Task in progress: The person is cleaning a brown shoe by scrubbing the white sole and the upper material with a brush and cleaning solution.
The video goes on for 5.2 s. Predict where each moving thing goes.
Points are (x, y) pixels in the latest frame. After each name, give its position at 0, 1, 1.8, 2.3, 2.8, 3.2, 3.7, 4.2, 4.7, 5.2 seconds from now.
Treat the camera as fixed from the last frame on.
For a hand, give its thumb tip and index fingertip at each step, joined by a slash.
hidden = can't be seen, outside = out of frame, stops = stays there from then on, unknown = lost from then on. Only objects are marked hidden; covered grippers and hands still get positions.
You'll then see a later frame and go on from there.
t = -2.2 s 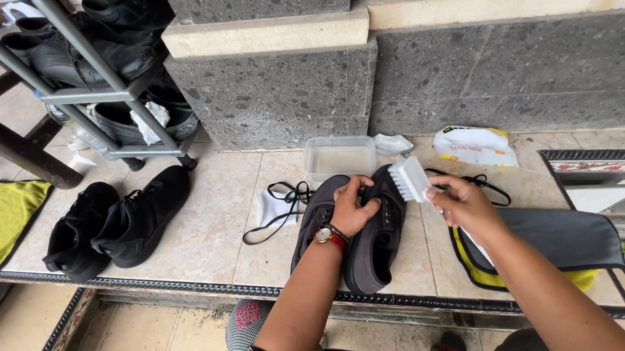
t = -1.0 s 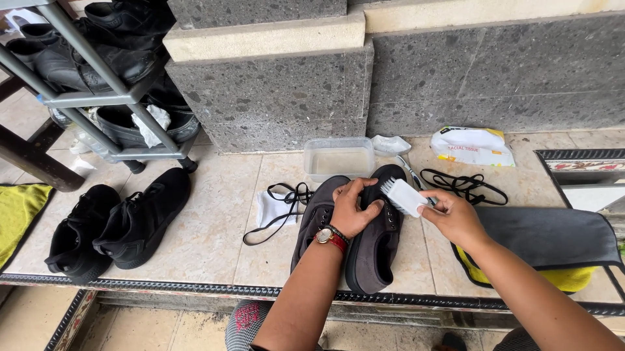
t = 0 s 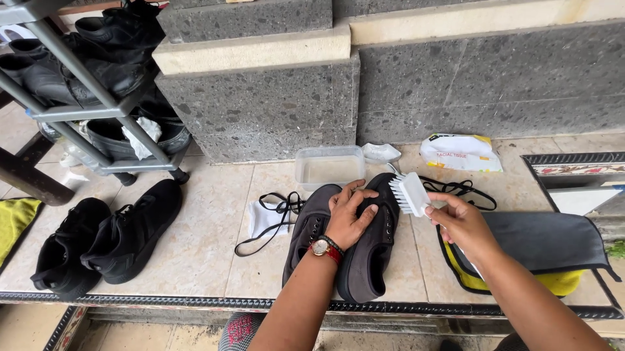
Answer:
white scrub brush: (421, 202) (414, 209) (412, 211) (418, 203) (417, 218) (412, 213) (422, 201) (402, 211) (407, 204) (413, 217)
left hand: (376, 205)/(378, 194) (372, 206)/(379, 201) (367, 210)/(375, 202) (366, 209)/(375, 202) (366, 210)/(376, 202) (364, 210)/(372, 201) (366, 209)/(370, 201) (362, 208)/(369, 202) (356, 209)/(365, 203) (357, 211)/(365, 203)
right hand: (429, 212)/(429, 199) (423, 218)/(422, 204) (419, 222)/(419, 207) (424, 213)/(424, 198) (426, 224)/(424, 210) (418, 222)/(417, 206) (427, 209)/(428, 195) (407, 220)/(409, 203) (415, 214)/(415, 196) (425, 222)/(421, 209)

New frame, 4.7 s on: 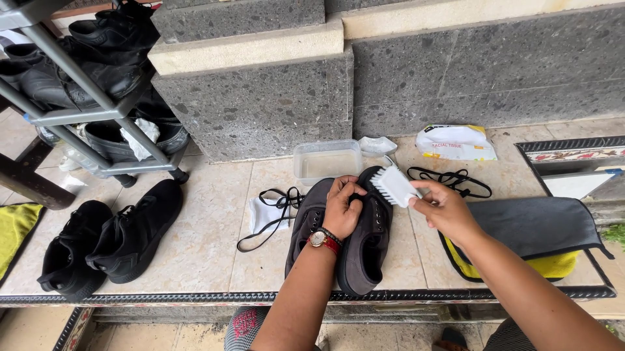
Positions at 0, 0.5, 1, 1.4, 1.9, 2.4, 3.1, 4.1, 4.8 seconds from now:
white scrub brush: (405, 193) (411, 206) (411, 204) (404, 189) (407, 201) (405, 190) (404, 194) (398, 200) (400, 199)
right hand: (413, 203)/(413, 186) (423, 211)/(419, 198) (420, 209)/(416, 195) (414, 196)/(411, 182) (418, 206)/(415, 194) (412, 197)/(411, 182) (413, 202)/(410, 185) (409, 207)/(406, 193) (411, 207)/(407, 191)

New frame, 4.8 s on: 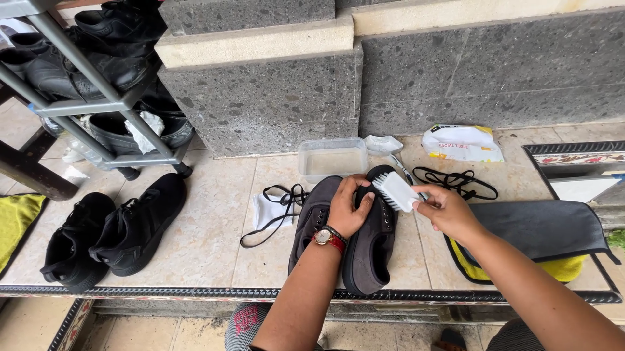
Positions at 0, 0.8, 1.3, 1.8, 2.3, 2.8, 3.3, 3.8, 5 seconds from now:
white scrub brush: (406, 198) (413, 197) (430, 199) (421, 209) (406, 204) (419, 196) (424, 213) (407, 203) (425, 205)
right hand: (417, 206)/(413, 190) (425, 206)/(420, 190) (439, 211)/(439, 196) (433, 217)/(429, 200) (417, 213)/(413, 197) (433, 208)/(429, 192) (438, 219)/(431, 203) (418, 213)/(413, 197) (435, 224)/(434, 203)

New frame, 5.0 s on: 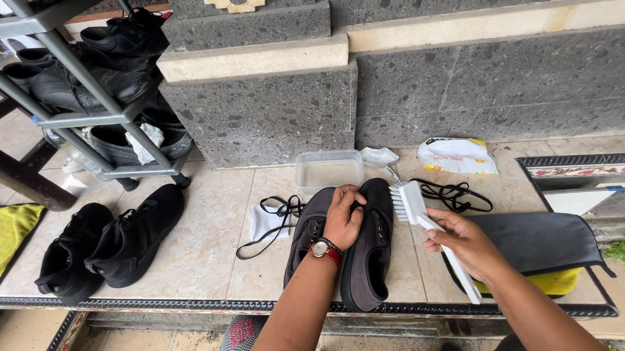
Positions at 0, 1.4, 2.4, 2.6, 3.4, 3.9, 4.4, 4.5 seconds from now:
white scrub brush: (421, 215) (401, 222) (419, 235) (419, 224) (419, 232) (412, 235) (404, 214) (398, 223)
right hand: (431, 235)/(429, 214) (416, 231)/(405, 222) (434, 239)/(426, 225) (435, 231)/(429, 216) (437, 236)/(430, 222) (426, 241)/(419, 226) (417, 224)/(413, 205) (413, 230)/(406, 215)

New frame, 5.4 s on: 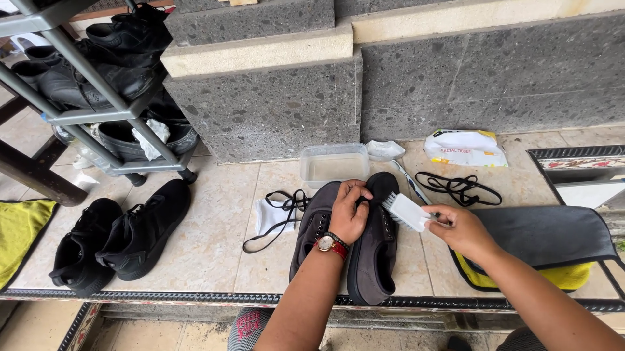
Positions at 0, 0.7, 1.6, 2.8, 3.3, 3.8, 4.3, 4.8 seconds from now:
white scrub brush: (418, 218) (420, 220) (427, 224) (423, 209) (429, 205) (364, 159) (355, 163) (355, 166)
right hand: (432, 224)/(425, 209) (433, 226)/(426, 212) (446, 232)/(436, 215) (440, 219)/(433, 200) (443, 212)/(436, 199) (374, 162)/(371, 156) (365, 161)/(363, 159) (365, 166)/(363, 165)

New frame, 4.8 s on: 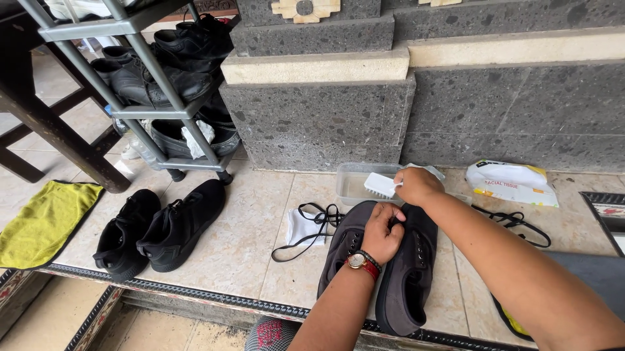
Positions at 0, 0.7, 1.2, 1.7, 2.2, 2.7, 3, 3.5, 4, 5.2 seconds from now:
white scrub brush: (389, 186) (416, 168) (449, 242) (468, 257) (464, 259) (457, 254) (456, 241) (459, 245) (467, 254) (443, 252)
right hand: (399, 188)/(396, 186) (428, 174)/(426, 170) (464, 260)/(461, 246) (489, 274)/(482, 263) (488, 275)/(480, 264) (480, 269)/(471, 260) (476, 260)/(470, 247) (482, 263)/(476, 251) (488, 268)/(482, 257) (464, 275)/(458, 256)

